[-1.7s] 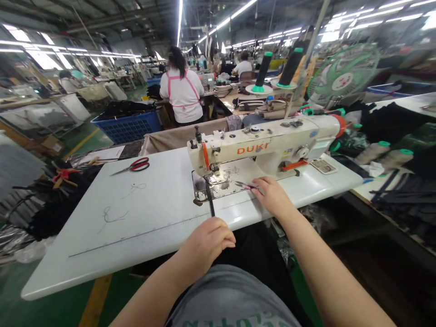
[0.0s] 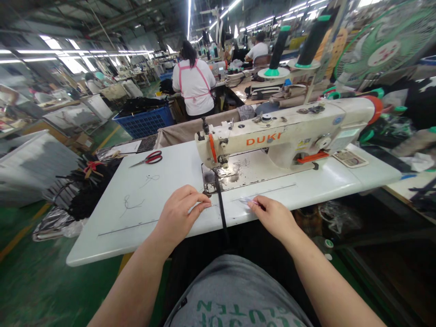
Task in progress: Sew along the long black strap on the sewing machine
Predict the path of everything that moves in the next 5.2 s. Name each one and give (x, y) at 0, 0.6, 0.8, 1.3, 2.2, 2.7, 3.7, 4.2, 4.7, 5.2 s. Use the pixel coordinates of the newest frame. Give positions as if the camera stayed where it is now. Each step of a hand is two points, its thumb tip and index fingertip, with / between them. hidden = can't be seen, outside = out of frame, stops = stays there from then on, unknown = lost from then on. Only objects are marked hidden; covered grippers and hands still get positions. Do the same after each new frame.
pink thread snips: (250, 203) (272, 178) stops
left hand: (207, 200)/(209, 203) (215, 212)/(214, 215) (197, 187)/(196, 190) (209, 174)/(211, 174) (210, 172)/(212, 173) stops
right hand: (250, 201)/(254, 209) (225, 198)/(217, 196) (228, 195)/(223, 194) (229, 195)/(225, 198) (228, 197)/(225, 202) stops

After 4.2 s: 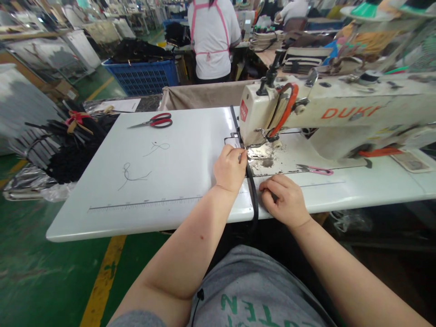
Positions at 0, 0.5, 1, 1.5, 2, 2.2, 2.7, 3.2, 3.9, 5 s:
left hand: (243, 151)/(244, 153) (244, 150)/(244, 152) (244, 151)/(245, 152) (243, 150)/(242, 152) (241, 149)/(239, 154) (242, 149)/(240, 154) (242, 150)/(240, 154) (241, 149)/(239, 155) (257, 172)/(262, 168) (242, 157)/(230, 159)
right hand: (267, 187)/(260, 193) (267, 187)/(259, 191) (267, 189)/(257, 191) (268, 187)/(260, 185) (251, 152)/(252, 148) (249, 150)/(251, 149) (254, 152)/(254, 149) (248, 150)/(250, 150) (258, 173)/(260, 174) (261, 191)/(255, 199)

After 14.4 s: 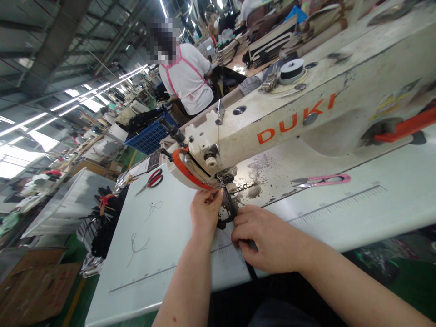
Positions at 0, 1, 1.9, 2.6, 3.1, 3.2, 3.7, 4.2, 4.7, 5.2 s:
long black strap: (233, 211) (233, 211) (233, 211) (233, 211) (233, 211) (233, 211) (230, 197) stops
left hand: (221, 190)/(219, 193) (222, 190)/(222, 191) (224, 188)/(225, 190) (225, 194)/(219, 189) (216, 196)/(216, 194) (213, 194)/(216, 191) (215, 193)/(225, 185) stops
right hand: (244, 244)/(240, 253) (242, 240)/(226, 242) (231, 185)/(235, 188) (251, 282)/(264, 284) (243, 283)/(253, 290) (242, 250)/(248, 244) (243, 226)/(236, 205) (243, 225)/(237, 204) stops

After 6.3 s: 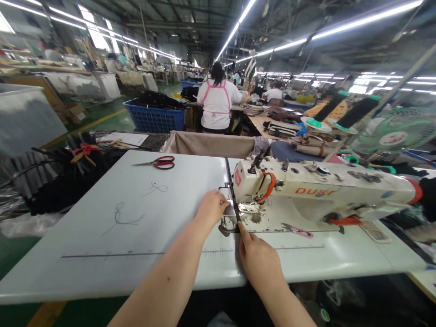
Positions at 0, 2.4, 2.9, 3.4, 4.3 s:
long black strap: (235, 203) (231, 189) (237, 208) (247, 233) (251, 252)
left hand: (226, 203)/(225, 204) (225, 190)/(217, 188) (209, 182)/(212, 179) (211, 194)/(215, 194) (240, 232)/(241, 228)

